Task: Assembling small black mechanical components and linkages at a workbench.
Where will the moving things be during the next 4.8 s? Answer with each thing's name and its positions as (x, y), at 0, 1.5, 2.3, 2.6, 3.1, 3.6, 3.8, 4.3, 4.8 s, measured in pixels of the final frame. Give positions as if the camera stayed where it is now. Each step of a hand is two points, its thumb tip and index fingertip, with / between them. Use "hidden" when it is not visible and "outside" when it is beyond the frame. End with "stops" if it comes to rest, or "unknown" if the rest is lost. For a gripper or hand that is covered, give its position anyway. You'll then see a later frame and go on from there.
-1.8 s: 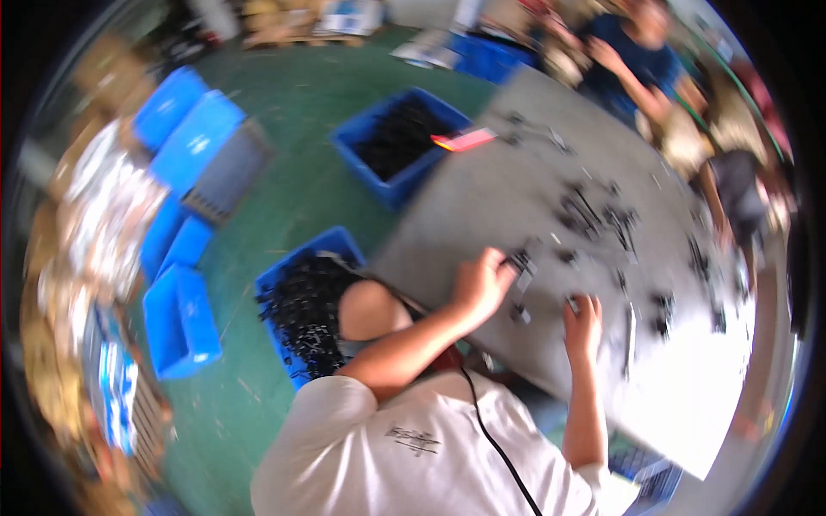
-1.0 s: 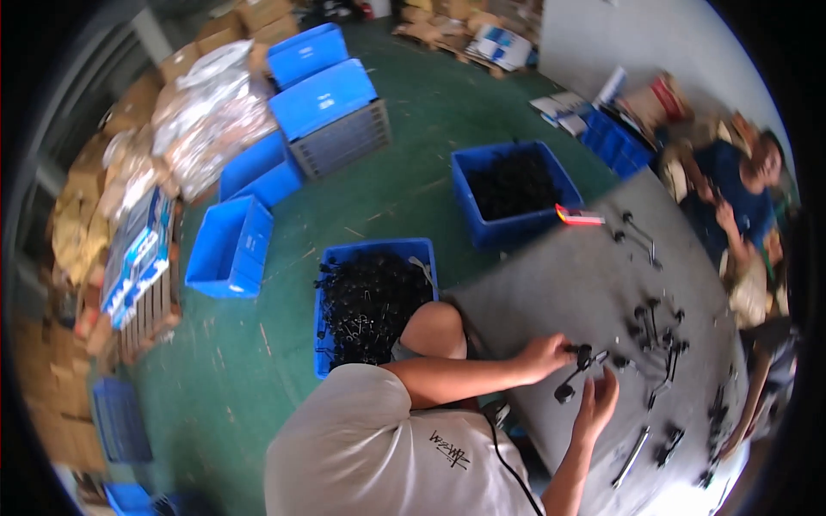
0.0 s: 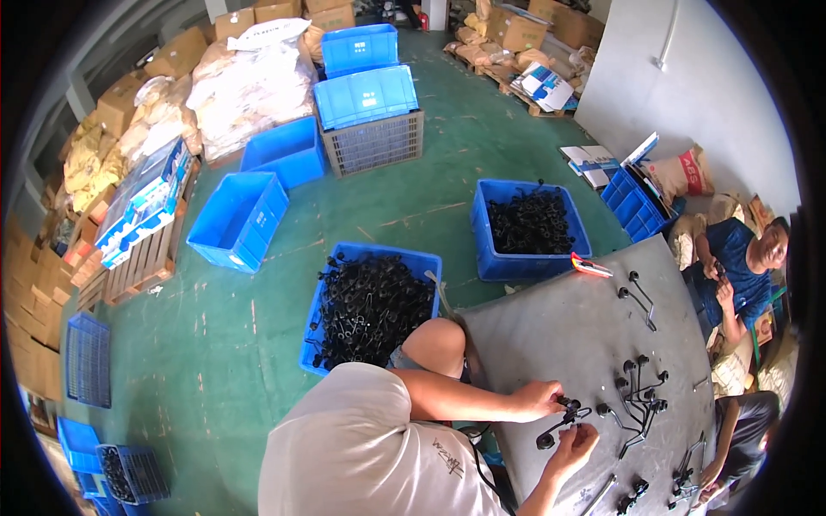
silver wrench: (598, 495) (598, 495) (598, 495) (598, 495) (598, 495) (602, 475) (574, 462) (574, 447) (594, 444)
left hand: (562, 409)/(558, 397) (558, 413)/(557, 399) (546, 408)/(547, 393) (546, 407)/(548, 393) (543, 414)/(551, 397) (544, 404)/(554, 375) (543, 407)/(555, 381) (542, 406)/(551, 390) (545, 405)/(554, 389)
right hand: (575, 429)/(579, 425) (568, 428)/(569, 428) (558, 423)/(555, 434) (566, 424)/(556, 434) (564, 430)/(544, 438) (586, 484)/(592, 482) (565, 455)/(569, 453) (561, 436)/(569, 435) (592, 442)/(591, 442)

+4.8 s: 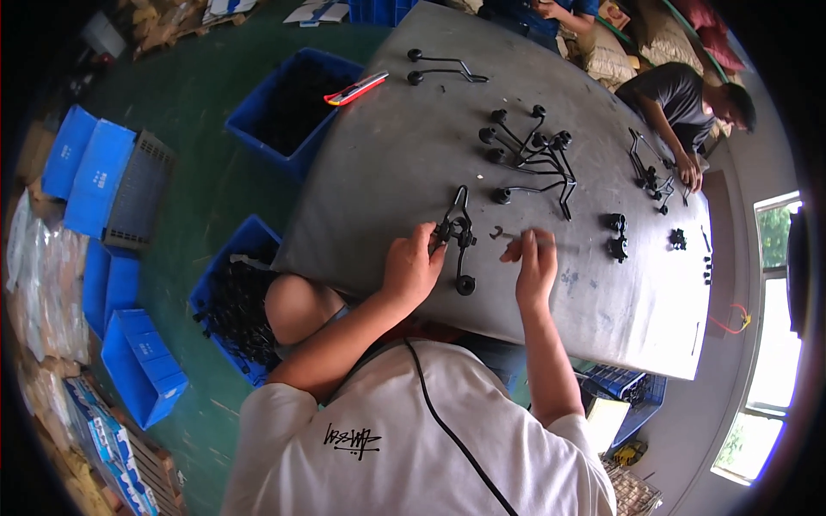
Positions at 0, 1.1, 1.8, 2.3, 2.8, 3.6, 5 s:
black wire arm with rollers and clamp: (458, 232) (225, 223) hidden hidden hidden hidden hidden
silver wrench: (527, 240) (558, 240) (567, 276) (567, 276) (567, 276) (568, 276) (595, 290)
black wire arm with rollers: (564, 175) (564, 175) (564, 175) (596, 170) (448, 252) (392, 199) (392, 199)
black plastic clamp: (618, 248) (618, 248) (618, 248) (618, 248) (622, 253) (487, 258) (490, 244)
left hand: (442, 244)/(433, 225) (226, 237)/(206, 233) (227, 266)/(216, 260) (282, 212)/(263, 186) (442, 269)/(456, 235) (473, 271)/(489, 237) (477, 251)/(487, 229)
right hand: (524, 235)/(523, 234) (550, 240)/(562, 253) (570, 225)/(579, 221) (584, 196)/(604, 184) (611, 235)/(628, 228) (540, 259)/(544, 256) (495, 257)/(500, 244)

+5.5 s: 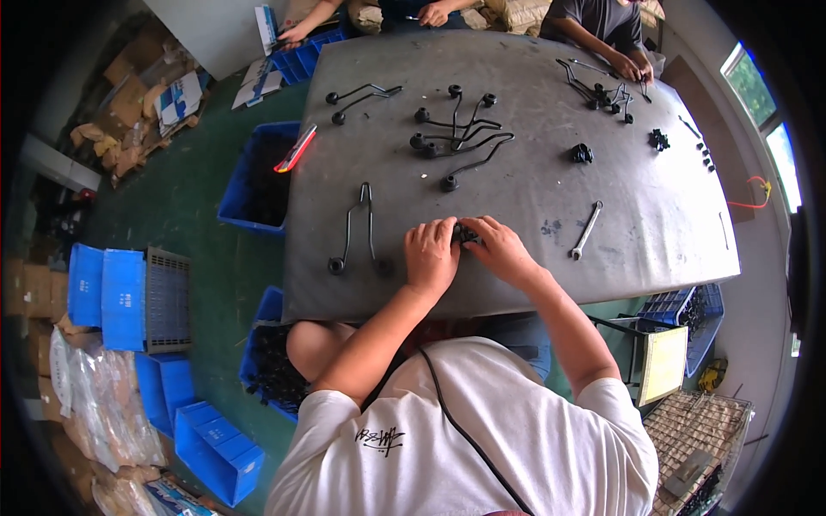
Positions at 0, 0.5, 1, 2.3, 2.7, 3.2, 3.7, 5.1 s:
black wire arm with rollers: (360, 228) (360, 228) (386, 229) (416, 240) (415, 239) (409, 241) stops
black plastic clamp: (463, 233) (449, 238) (446, 230) (401, 233) stops
left hand: (452, 241)/(454, 219) (426, 242)/(414, 208) (383, 253)/(372, 238) (411, 246)/(396, 229) (402, 248)/(387, 229) (408, 246)/(401, 221) (405, 247)/(402, 218) (399, 240)/(373, 215)
right hand: (469, 248)/(467, 225) (465, 247)/(467, 222) (463, 237)/(456, 217) (423, 228)/(409, 211) (422, 228)/(411, 210) (420, 233)/(411, 208) (483, 241)/(490, 229) (485, 233)/(492, 215)

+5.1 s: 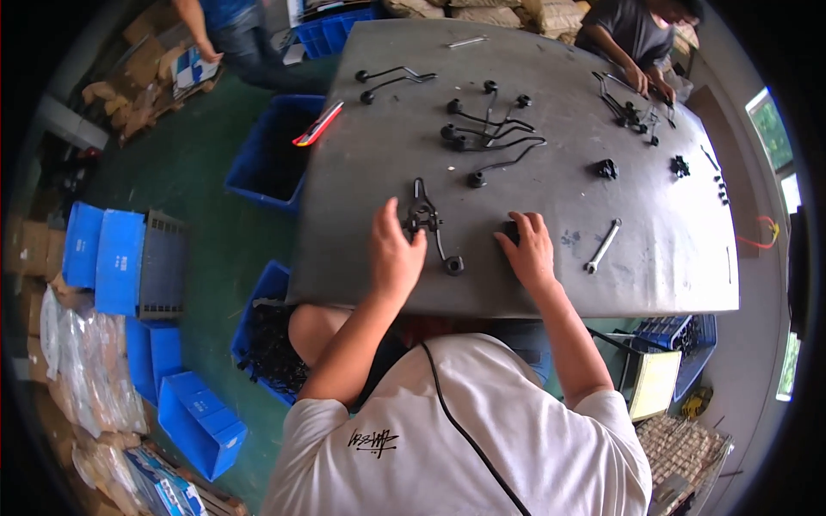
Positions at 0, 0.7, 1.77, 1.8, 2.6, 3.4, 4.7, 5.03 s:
black wire arm with rollers: (426, 228) (419, 225) (432, 236) (432, 236) (438, 233) (454, 232) (455, 228) (450, 225)
black plastic clamp: (422, 218) (408, 216) (423, 225) (422, 226) (428, 224) (441, 223) stops
left hand: (417, 230)/(394, 201) (404, 226)/(392, 225) (414, 235)/(411, 235) (415, 235)/(411, 236) (421, 233)/(414, 232) (439, 231)/(427, 227) (443, 230)/(430, 225) (440, 233)/(423, 224)
right hand: (504, 234)/(513, 216) (464, 255)/(457, 237) (434, 237)/(436, 218) (434, 237)/(436, 217) (455, 234)/(457, 221) (465, 219)/(472, 221) (460, 218)/(472, 218) (468, 206)/(468, 227)

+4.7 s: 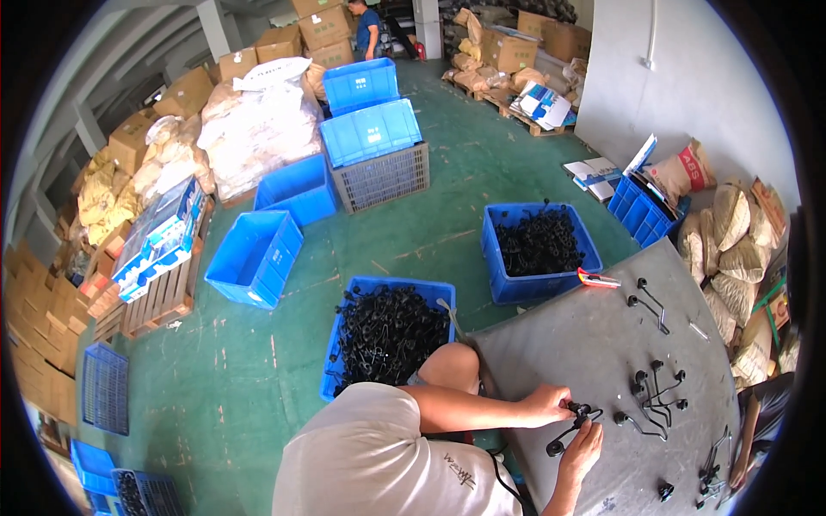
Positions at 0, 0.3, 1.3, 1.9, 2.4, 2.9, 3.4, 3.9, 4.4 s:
silver wrench: hidden hidden hidden hidden hidden hidden hidden (612, 511) (591, 456)
left hand: (570, 416)/(567, 404) (569, 415)/(570, 399) (537, 319)/(522, 279) (307, 95)/(278, 89) (307, 94)/(278, 85) (324, 102)/(318, 104) (507, 257)/(500, 231) (569, 410)/(591, 374) (562, 414)/(577, 387)
right hand: (586, 421)/(587, 429) (595, 420)/(579, 430) outside outside (625, 509)/(620, 506) (632, 507)/(629, 501) outside (615, 504)/(613, 501) (584, 446)/(585, 446)

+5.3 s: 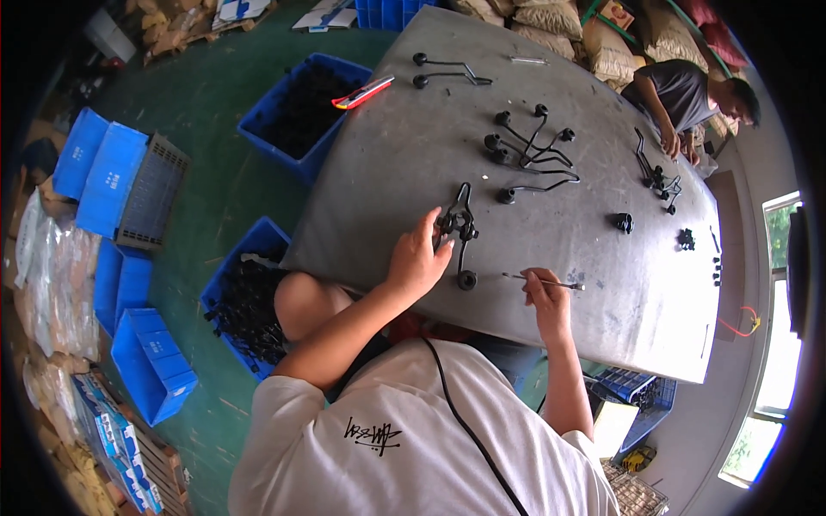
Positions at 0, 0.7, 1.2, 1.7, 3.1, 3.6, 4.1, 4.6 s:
silver wrench: (543, 281) (478, 278) (530, 200) (545, 227) (570, 226) stops
black wire arm with rollers: (461, 231) (463, 232) (482, 218) (220, 260) hidden hidden hidden hidden
black plastic clamp: (458, 223) (461, 224) (480, 208) (211, 258) hidden hidden hidden hidden
black wire arm with rollers: (541, 138) (541, 138) (541, 138) (541, 138) (540, 144) (523, 102) (439, 208) (436, 223)
left hand: (449, 243)/(438, 210) (449, 244)/(441, 214) (460, 237)/(456, 208) (224, 265)/(209, 269) (295, 260)/(276, 235) (308, 268)/(292, 243) (422, 235)/(420, 188) (429, 252)/(424, 211)
right hand: (530, 274)/(524, 273) (476, 265)/(482, 260) (525, 188)/(522, 198) (560, 209)/(569, 204) (550, 141)/(563, 145) (535, 107)/(540, 99) (458, 181)/(450, 168) (603, 228)/(616, 217)

